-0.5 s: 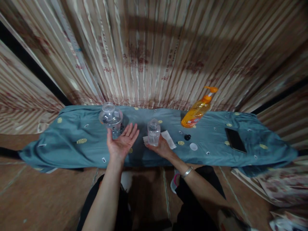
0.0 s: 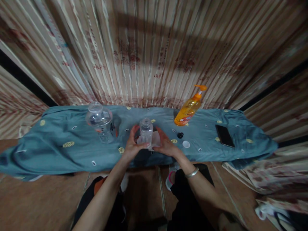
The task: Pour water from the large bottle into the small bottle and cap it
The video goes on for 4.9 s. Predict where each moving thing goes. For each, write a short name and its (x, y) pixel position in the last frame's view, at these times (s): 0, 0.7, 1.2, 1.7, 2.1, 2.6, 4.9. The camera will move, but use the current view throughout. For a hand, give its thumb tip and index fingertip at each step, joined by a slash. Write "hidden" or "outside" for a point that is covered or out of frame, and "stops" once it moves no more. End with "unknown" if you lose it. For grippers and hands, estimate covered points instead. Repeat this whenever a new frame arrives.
small clear bottle with pink label: (146, 132) (146, 131) (141, 130) (146, 137) (143, 137) (137, 133) (142, 134)
white tissue: (155, 139) (155, 141) (150, 129) (146, 123) (138, 121) (139, 124) (150, 133)
left hand: (148, 143)/(137, 126) (151, 141)/(143, 130) (150, 140)/(141, 129) (153, 145)/(144, 131) (150, 140)/(141, 130) (143, 140)/(135, 129) (145, 142)/(137, 130)
right hand: (153, 146)/(154, 128) (153, 135)/(159, 139) (153, 128)/(150, 127) (139, 126)/(142, 124) (134, 120)/(137, 121) (132, 128)/(139, 122) (151, 122)/(142, 130)

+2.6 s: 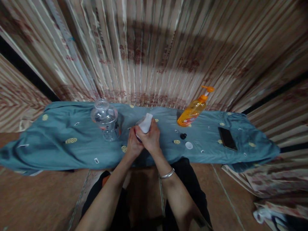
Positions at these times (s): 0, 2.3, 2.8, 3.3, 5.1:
small clear bottle with pink label: (141, 132) (146, 133) (139, 129) (139, 128) (135, 128)
white tissue: (146, 123) (159, 133) (150, 150) (165, 138) hidden
left hand: (146, 140)/(139, 128) (148, 142)/(141, 129) (145, 135)/(134, 126) (144, 136)/(135, 128) (140, 136)/(130, 125)
right hand: (137, 126)/(144, 121) (155, 121)/(146, 129) (145, 126)/(142, 136) (158, 126)/(153, 133) unknown

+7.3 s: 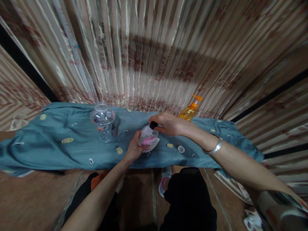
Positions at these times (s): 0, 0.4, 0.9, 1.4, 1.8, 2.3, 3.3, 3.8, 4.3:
small clear bottle with pink label: (149, 137) (147, 139) (146, 139) (146, 139) (147, 138) (157, 136) (172, 133) (186, 130) (186, 131)
black bottle cap: (154, 124) (154, 126) (152, 126) (152, 128) (154, 127) (152, 127) (183, 122) (196, 120) (198, 121)
right hand: (154, 129)/(151, 128) (152, 131)/(147, 126) (149, 129)/(152, 127) (153, 132)/(150, 127) (152, 131)/(150, 125) (149, 129)/(151, 126) (169, 133)/(175, 125) (181, 129)/(186, 123) (183, 131)/(191, 122)

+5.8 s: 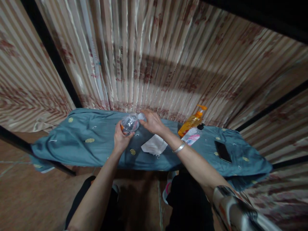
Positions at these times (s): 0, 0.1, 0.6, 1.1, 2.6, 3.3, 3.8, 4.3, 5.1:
large clear plastic bottle: (129, 125) (129, 126) (134, 129) (135, 129) (131, 129) (132, 128) (129, 128) (131, 134) (137, 142)
white tissue: (154, 146) (154, 146) (154, 146) (154, 146) (151, 146) (153, 137) (136, 140) (141, 134) (144, 129)
white bottle cap: (141, 117) (142, 118) (143, 122) (144, 122) (132, 117) (133, 117) (131, 116) (130, 116) (136, 119)
left hand: (133, 133)/(122, 121) (133, 134)/(124, 121) (137, 136)/(129, 123) (137, 137)/(131, 124) (137, 135)/(124, 123) (137, 136)/(126, 124) (136, 136)/(123, 124) (133, 136)/(126, 125) (141, 138)/(134, 128)
right hand: (140, 120)/(137, 113) (142, 121)/(137, 113) (145, 126)/(139, 121) (139, 125)/(144, 124) (146, 143)/(154, 131) (148, 132)/(150, 135) (137, 130)/(133, 134) (134, 124)/(132, 129) (138, 118)/(135, 121)

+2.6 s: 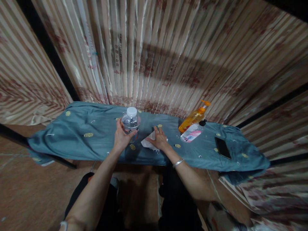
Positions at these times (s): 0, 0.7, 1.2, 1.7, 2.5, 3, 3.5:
large clear plastic bottle: (130, 124) (131, 124) (129, 124) (131, 129) (137, 137) (136, 139) (135, 133)
white tissue: (151, 142) (153, 133) (136, 136) (140, 129) (144, 125) (142, 138) (139, 115)
left hand: (136, 131)/(123, 118) (137, 131)/(125, 119) (135, 131)/(122, 119) (133, 132)/(125, 120) (140, 134)/(134, 123) (135, 128)/(133, 127) (132, 127)/(128, 122)
right hand: (146, 138)/(154, 127) (148, 128)/(150, 131) (136, 125)/(132, 129) (133, 119)/(131, 124) (138, 113)/(135, 116) (142, 129)/(138, 128) (140, 111)/(136, 116)

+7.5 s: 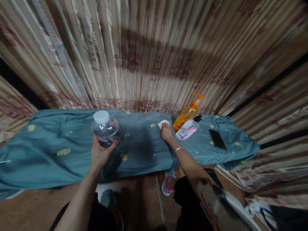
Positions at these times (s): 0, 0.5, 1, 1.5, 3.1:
large clear plastic bottle: (106, 130) (107, 129) (108, 128) (112, 128) (111, 132)
white tissue: (163, 124) (134, 138) (165, 148) (146, 163) (144, 153)
white bottle cap: (102, 117) (103, 115) (104, 112) (111, 111) (107, 112)
right hand: (161, 129)/(161, 122) (138, 145)/(132, 139) (169, 155)/(164, 148) (146, 159)/(144, 157) (198, 149)/(196, 144)

